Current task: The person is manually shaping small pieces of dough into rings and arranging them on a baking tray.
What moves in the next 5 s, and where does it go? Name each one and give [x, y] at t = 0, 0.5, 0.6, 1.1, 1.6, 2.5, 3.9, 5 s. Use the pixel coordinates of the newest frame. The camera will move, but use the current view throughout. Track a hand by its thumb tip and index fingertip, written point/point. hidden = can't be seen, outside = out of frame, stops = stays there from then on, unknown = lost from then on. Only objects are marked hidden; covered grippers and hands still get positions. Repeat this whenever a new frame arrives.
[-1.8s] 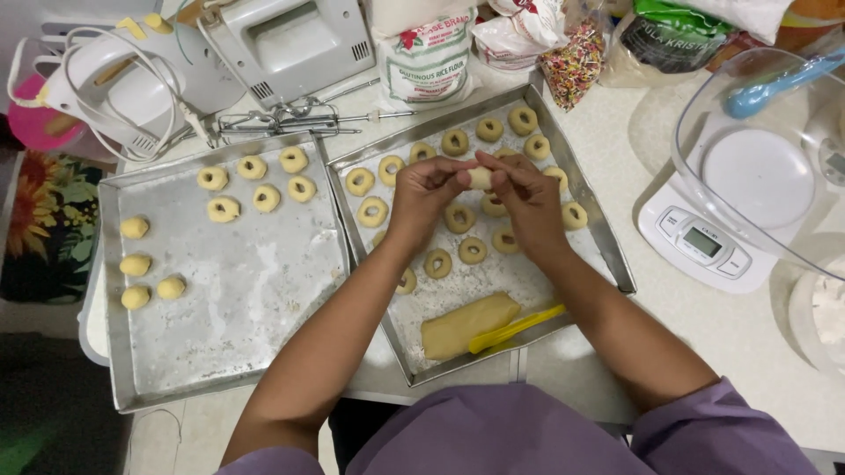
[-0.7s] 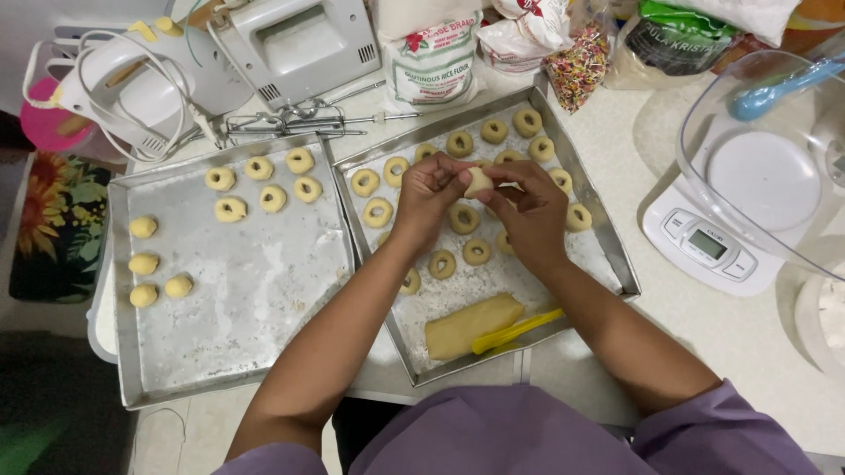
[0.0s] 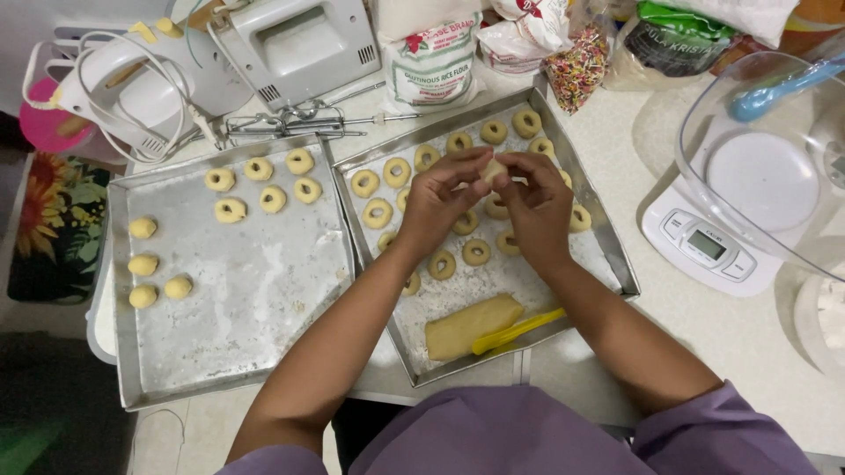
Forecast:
small dough piece shaped into a ring: [491, 172] [485, 179] [488, 175] [483, 180] [485, 179] [489, 175] [462, 178] [483, 176]
left hand: [492, 181]/[490, 157] [479, 170]/[485, 157] [498, 185]/[493, 157] [489, 181]/[488, 156] [495, 184]/[493, 152] [495, 183]/[490, 161] [465, 178]/[471, 177] [483, 179]/[487, 176]
right hand: [496, 175]/[497, 159] [489, 174]/[492, 164] [500, 168]/[499, 159] [490, 176]/[487, 166] [500, 167]/[493, 166] [503, 167]/[498, 164] [501, 171]/[510, 155] [490, 177]/[481, 182]

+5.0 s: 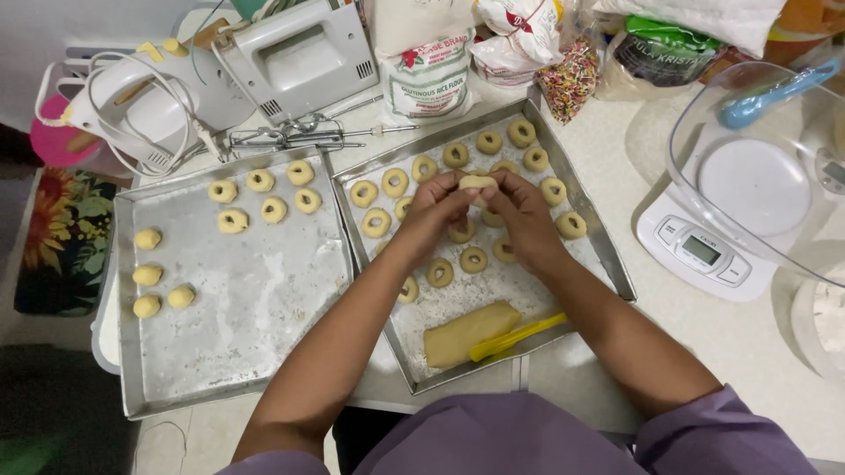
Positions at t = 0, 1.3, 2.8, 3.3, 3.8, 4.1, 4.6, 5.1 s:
small dough piece shaped into a ring: [477, 185] [472, 197] [199, 153] [185, 197] stops
small pale dough ball: [148, 239] [148, 239] hidden hidden hidden [473, 201] [464, 188] [461, 178]
left hand: [476, 188]/[481, 185] [465, 173]/[472, 185] [179, 143]/[199, 154] [153, 193]/[156, 208] [232, 170]/[228, 162] [480, 186]/[477, 169] [473, 190]/[471, 191] [483, 195]/[476, 168]
right hand: [483, 186]/[475, 190] [474, 190]/[468, 203] [485, 190]/[482, 165] [483, 191]/[480, 169] [481, 197]/[479, 178] [466, 203]/[474, 172] [481, 189]/[484, 181] [475, 192]/[488, 168]

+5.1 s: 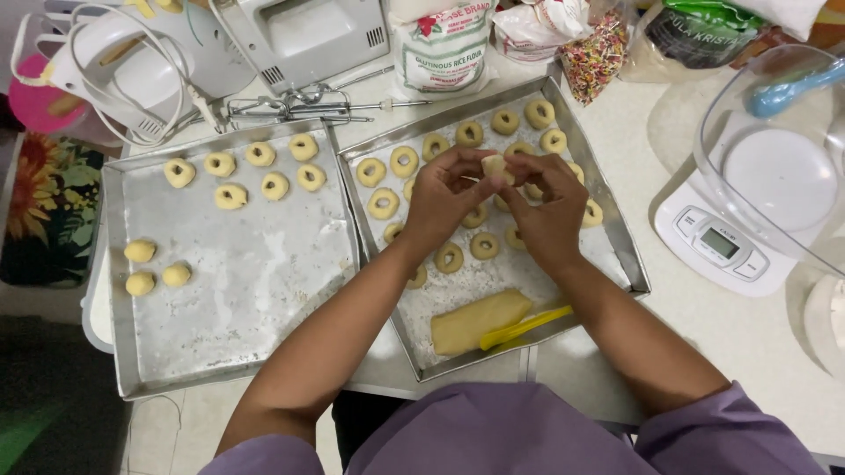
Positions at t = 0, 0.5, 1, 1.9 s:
left hand: [502, 183]/[495, 153] [484, 166]/[489, 154] [497, 181]/[494, 160] [486, 178]/[491, 165]
right hand: [492, 179]/[508, 154] [513, 168]/[517, 162] [491, 185]/[487, 189] [512, 170]/[517, 159]

